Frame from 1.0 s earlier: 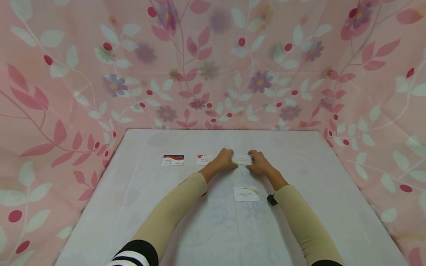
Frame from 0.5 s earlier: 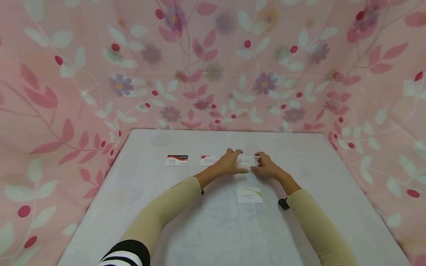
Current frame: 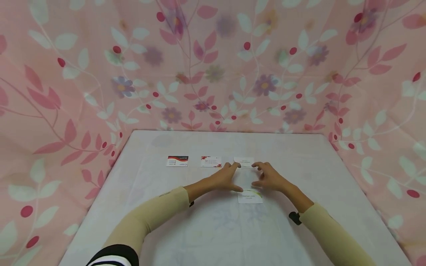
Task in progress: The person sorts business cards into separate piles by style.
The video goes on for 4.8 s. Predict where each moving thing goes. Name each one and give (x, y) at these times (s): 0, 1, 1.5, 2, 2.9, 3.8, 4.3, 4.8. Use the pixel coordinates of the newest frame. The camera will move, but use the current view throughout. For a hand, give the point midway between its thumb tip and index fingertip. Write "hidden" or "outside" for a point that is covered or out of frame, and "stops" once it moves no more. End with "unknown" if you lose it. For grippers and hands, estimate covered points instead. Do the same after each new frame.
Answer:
white business card with green curve: (250, 197) (250, 196) (250, 196) (249, 191) (246, 174) (245, 160) stops
left hand: (242, 179) (240, 197) (240, 196) (241, 193) (240, 175) (239, 161) stops
right hand: (251, 176) (254, 197) (254, 192) (253, 188) (250, 176) (248, 161) (249, 163) (250, 164)

